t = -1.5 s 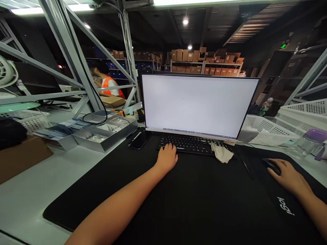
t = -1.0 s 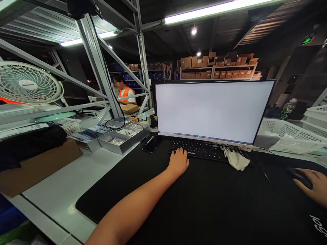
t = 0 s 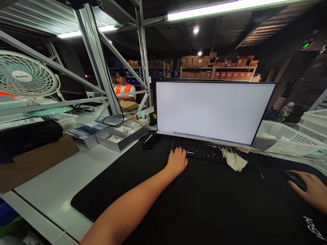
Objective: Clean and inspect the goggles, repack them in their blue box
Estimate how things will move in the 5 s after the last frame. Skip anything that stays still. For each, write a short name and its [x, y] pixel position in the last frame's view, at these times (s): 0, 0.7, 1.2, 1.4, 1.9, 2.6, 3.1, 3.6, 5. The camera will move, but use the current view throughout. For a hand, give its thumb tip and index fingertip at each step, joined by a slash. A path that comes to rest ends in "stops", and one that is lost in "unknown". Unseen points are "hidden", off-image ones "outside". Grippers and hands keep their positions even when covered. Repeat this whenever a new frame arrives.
black computer mouse: [295, 180] [295, 179] [295, 179] [296, 179] [299, 180] [296, 178] [299, 179] [300, 179] [303, 179]
right hand: [289, 180]/[289, 172] [289, 180]/[288, 172] [290, 181]/[289, 172] [292, 181]/[291, 173] [292, 181]/[293, 174] [291, 178]/[291, 172] [293, 177]/[295, 172] [294, 178]/[295, 172] [299, 180]/[296, 173]

